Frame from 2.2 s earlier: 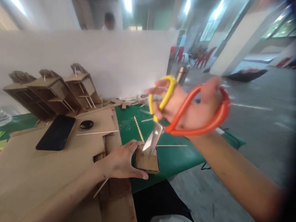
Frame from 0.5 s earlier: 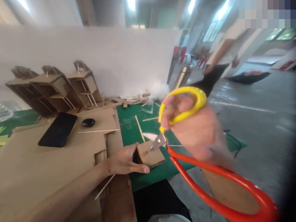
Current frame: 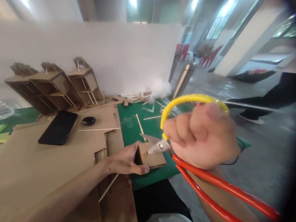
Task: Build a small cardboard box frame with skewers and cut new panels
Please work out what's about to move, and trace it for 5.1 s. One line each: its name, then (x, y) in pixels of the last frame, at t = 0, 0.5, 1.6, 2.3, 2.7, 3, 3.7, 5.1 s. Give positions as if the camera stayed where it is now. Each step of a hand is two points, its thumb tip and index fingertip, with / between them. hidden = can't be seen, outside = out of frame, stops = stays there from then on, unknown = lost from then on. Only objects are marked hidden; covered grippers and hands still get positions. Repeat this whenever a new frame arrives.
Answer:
scissors with red and yellow handles: (181, 149) (180, 145) (181, 145) (176, 140) (178, 145) (176, 141) (177, 146) hidden
small cardboard box: (152, 156) (152, 157) (154, 156) (154, 158) (153, 153) (152, 153) (151, 152) (160, 154)
long wooden skewer: (111, 184) (115, 183) (129, 186) (129, 187) (128, 189) (121, 186) stops
left hand: (149, 171)/(151, 152) (148, 173)/(157, 148) (153, 169)/(156, 145) (150, 169)/(158, 146) (157, 177)/(150, 142) (152, 173)/(151, 143) (158, 173)/(147, 141) (157, 176)/(153, 140)
right hand: (205, 101)/(210, 139) (201, 108)/(205, 134) (189, 123)/(200, 134) (182, 113)/(197, 127) (183, 108)/(200, 138) (180, 109)/(195, 132) (180, 104)/(200, 138) unknown

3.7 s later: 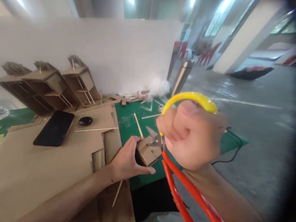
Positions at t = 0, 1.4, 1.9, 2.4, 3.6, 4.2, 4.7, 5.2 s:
scissors with red and yellow handles: (172, 147) hidden hidden (200, 146) (187, 141) (183, 145) (180, 153) (181, 152)
small cardboard box: (149, 151) (157, 154) (148, 148) (147, 148) (148, 149) (148, 149) (147, 148) (151, 156)
long wooden skewer: (119, 188) (120, 187) (119, 189) (119, 188) (118, 181) (116, 180) (122, 186) (116, 181)
left hand: (156, 173)/(145, 141) (155, 175)/(151, 140) (151, 166)/(143, 135) (150, 165)/(143, 136) (148, 167)/(147, 139) (150, 168)/(145, 138) (154, 168)/(142, 139) (148, 175)/(151, 145)

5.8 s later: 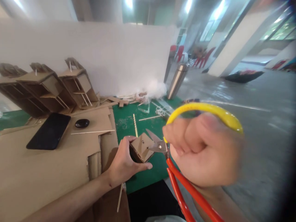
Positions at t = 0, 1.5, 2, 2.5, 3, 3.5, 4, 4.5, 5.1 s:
scissors with red and yellow handles: (176, 154) (192, 150) (201, 136) (208, 126) (161, 122) (159, 128) (153, 128) (150, 127) (224, 102)
small cardboard box: (142, 149) (154, 168) (150, 153) (142, 146) (142, 146) (134, 141) (131, 139) (132, 139) (138, 146)
long wooden skewer: (121, 194) (109, 192) (122, 196) (124, 190) (126, 194) (126, 185) (114, 183) (112, 181) (119, 185)
left hand: (151, 166)/(136, 141) (152, 187)/(151, 152) (155, 175)/(143, 142) (146, 160)/(134, 136) (142, 160)/(134, 136) (121, 134)/(132, 131) (120, 131)/(135, 134) (121, 132)/(134, 134) (125, 133)/(137, 135)
right hand: (191, 111)/(208, 152) (206, 99)/(215, 126) unknown

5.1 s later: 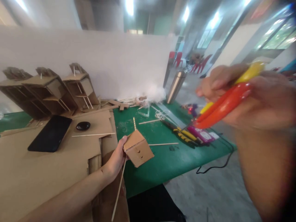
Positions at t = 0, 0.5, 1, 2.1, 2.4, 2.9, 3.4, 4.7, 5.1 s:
scissors with red and yellow handles: (217, 110) (205, 125) (205, 132) (210, 142) (190, 142) (178, 150) (179, 160) (169, 163) (169, 162)
small cardboard box: (138, 149) (139, 156) (133, 156) (147, 154) (148, 154) (148, 154) (145, 154) stops
long wooden skewer: (119, 188) (100, 192) (113, 185) (127, 195) stops
left hand: (126, 136)/(137, 138) (132, 139)/(131, 154) (124, 135)/(126, 139) (137, 153)/(142, 141) (145, 170)/(143, 141) (146, 168)/(141, 147) (148, 171)/(142, 140) (144, 173)/(137, 138) (144, 174)/(138, 137)

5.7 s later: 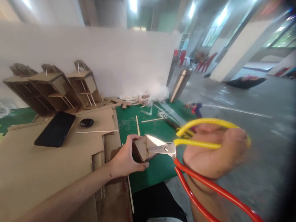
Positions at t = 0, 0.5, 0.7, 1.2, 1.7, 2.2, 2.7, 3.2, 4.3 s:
scissors with red and yellow handles: (185, 154) (181, 151) (178, 148) (177, 144) (182, 145) (171, 144) (180, 140) (186, 140) (173, 120)
left hand: (147, 165)/(140, 139) (146, 165)/(139, 136) (144, 166)/(136, 130) (141, 169)/(139, 128) (146, 160)/(141, 136) (147, 163)/(140, 139) (142, 158)/(144, 140) (141, 142)/(136, 147) (138, 150)/(140, 142)
right hand: (234, 125)/(213, 141) (203, 116)/(186, 119) (185, 114)/(174, 122) (176, 118)/(165, 126) (193, 101)/(180, 114) (175, 100)/(165, 114) (183, 93)/(171, 106) (193, 94)/(176, 105) (160, 108)/(177, 106)

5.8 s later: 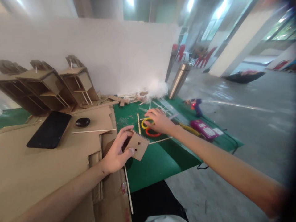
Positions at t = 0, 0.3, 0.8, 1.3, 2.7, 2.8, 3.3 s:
small cardboard box: (136, 146) (142, 148) (142, 149) (143, 147) (139, 141) (139, 141) (137, 137)
wooden skewer: (160, 141) (158, 143) (156, 125) (148, 92) (136, 104) (136, 104) (135, 108)
left hand: (134, 148)/(136, 140) (143, 160)/(142, 143) (146, 162)/(140, 137) (145, 162)/(144, 143) (140, 153)/(143, 141) (140, 153)/(144, 141) (137, 147)/(146, 145)
right hand: (145, 123)/(146, 119) (160, 144)/(157, 144) (167, 134)/(167, 135) (156, 93)/(157, 86) (136, 119)/(138, 116) (136, 119)/(138, 117) (130, 119)/(129, 128)

